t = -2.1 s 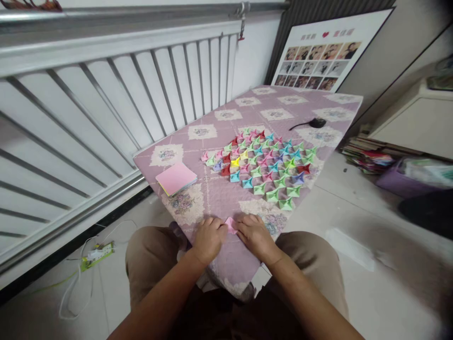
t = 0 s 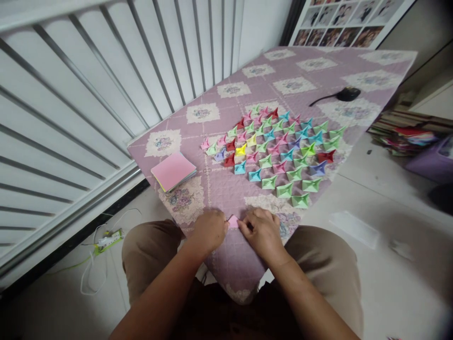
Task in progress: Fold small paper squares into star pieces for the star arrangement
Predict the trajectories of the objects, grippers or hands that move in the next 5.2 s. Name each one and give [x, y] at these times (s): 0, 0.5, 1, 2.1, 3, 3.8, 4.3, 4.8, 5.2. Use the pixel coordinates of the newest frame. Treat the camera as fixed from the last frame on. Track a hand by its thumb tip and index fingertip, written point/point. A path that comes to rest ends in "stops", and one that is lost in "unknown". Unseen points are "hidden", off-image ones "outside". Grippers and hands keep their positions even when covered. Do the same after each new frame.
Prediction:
left hand: [227, 222]/[222, 223] [226, 223]/[226, 218] [230, 228]/[239, 225] [230, 226]/[237, 222] [226, 225]/[234, 219] [222, 225]/[234, 220] [227, 227]/[233, 219] [226, 220]/[231, 215] [228, 217]/[234, 214]
right hand: [239, 220]/[246, 227] [241, 220]/[247, 225] [252, 226]/[247, 224] [238, 223]/[245, 227] [240, 225]/[246, 225] [244, 227]/[243, 225] [239, 226]/[235, 225] [235, 222]/[234, 219] [235, 220]/[233, 218]

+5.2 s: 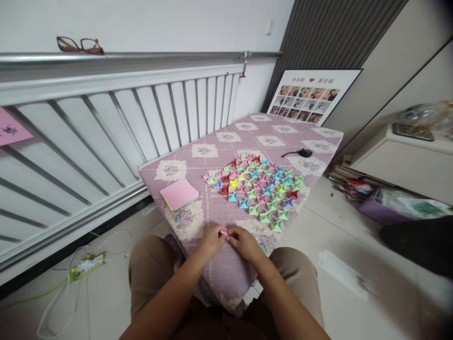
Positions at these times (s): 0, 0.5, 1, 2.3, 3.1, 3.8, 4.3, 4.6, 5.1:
small folded pink paper: [224, 232] [225, 231] [225, 232] [227, 236] [226, 242] stops
left hand: [223, 235]/[227, 233] [224, 234]/[227, 230] [224, 232]/[228, 230] [223, 237]/[228, 235] [223, 241]/[225, 240] [223, 244]/[226, 241] [221, 252]/[228, 242] stops
right hand: [228, 237]/[227, 236] [228, 235]/[227, 235] [229, 234]/[227, 235] [229, 235]/[228, 237] [230, 239]/[228, 242] [230, 245]/[224, 241] [235, 257]/[225, 245] [233, 235]/[233, 223] [227, 233]/[229, 218]

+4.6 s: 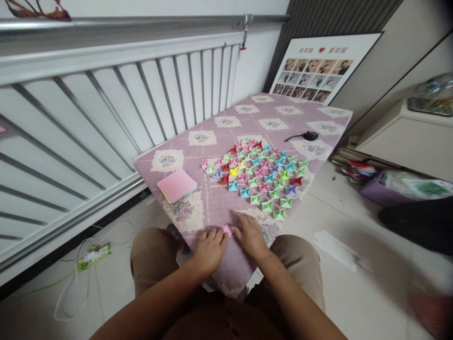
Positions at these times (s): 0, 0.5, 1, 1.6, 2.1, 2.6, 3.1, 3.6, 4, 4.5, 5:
left hand: [222, 245]/[230, 235] [224, 245]/[228, 235] [224, 245]/[228, 235] [225, 246]/[229, 235] [223, 246]/[229, 234] [221, 239]/[225, 233] [225, 237]/[225, 234] [226, 235]/[224, 234] [226, 235]/[224, 234] [226, 232]/[223, 234] [224, 231]/[222, 233]
right hand: [235, 226]/[235, 214] [228, 224]/[230, 209] [227, 227]/[230, 209] [231, 227]/[230, 210] [234, 229]/[231, 213] [232, 236]/[228, 228] [231, 235]/[227, 228] [231, 236]/[227, 229] [230, 235]/[226, 231] [229, 233]/[226, 231] [230, 231]/[231, 233]

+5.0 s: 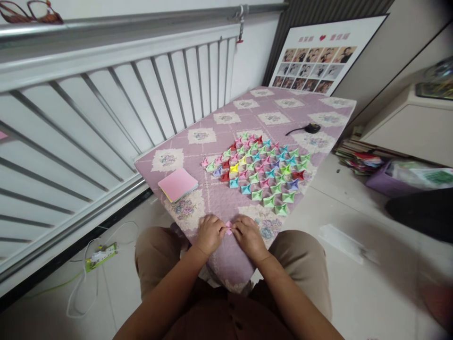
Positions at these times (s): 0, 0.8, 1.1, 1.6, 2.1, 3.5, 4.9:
right hand: [232, 228]/[233, 230] [231, 225]/[234, 228] [231, 224]/[234, 228] [230, 223]/[234, 228] [232, 223]/[236, 225] [230, 222]/[234, 219] [233, 231]/[227, 224]

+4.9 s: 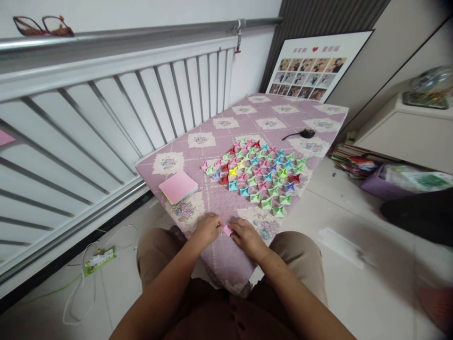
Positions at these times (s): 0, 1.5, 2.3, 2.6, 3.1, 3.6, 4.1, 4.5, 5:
left hand: [221, 228]/[222, 225] [224, 233]/[225, 229] [224, 229]/[227, 226] [227, 226]/[227, 227] [233, 227]/[232, 227] [229, 231]/[227, 233] [231, 228]/[231, 233] [229, 229]/[231, 233] [227, 229]/[228, 231]
right hand: [232, 233]/[226, 226] [229, 231]/[227, 227] [229, 229]/[227, 226] [232, 231]/[229, 228] [232, 225]/[232, 231] [235, 229]/[235, 234] [238, 234]/[237, 237] [236, 237]/[231, 234] [234, 237]/[230, 236]

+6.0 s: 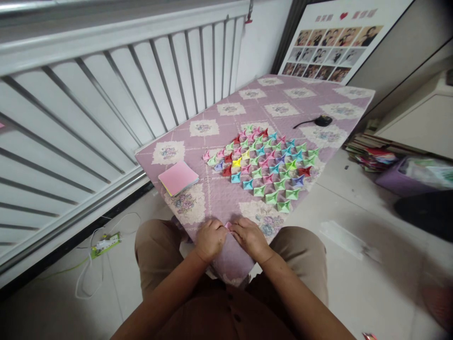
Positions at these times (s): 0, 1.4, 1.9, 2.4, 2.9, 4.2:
left hand: [226, 232]/[226, 234] [224, 224]/[221, 228] stops
right hand: [231, 230]/[228, 228] [231, 224]/[236, 228] [231, 223]/[236, 228] [230, 223]/[236, 227] [229, 224]/[235, 225] [237, 228]/[239, 226]

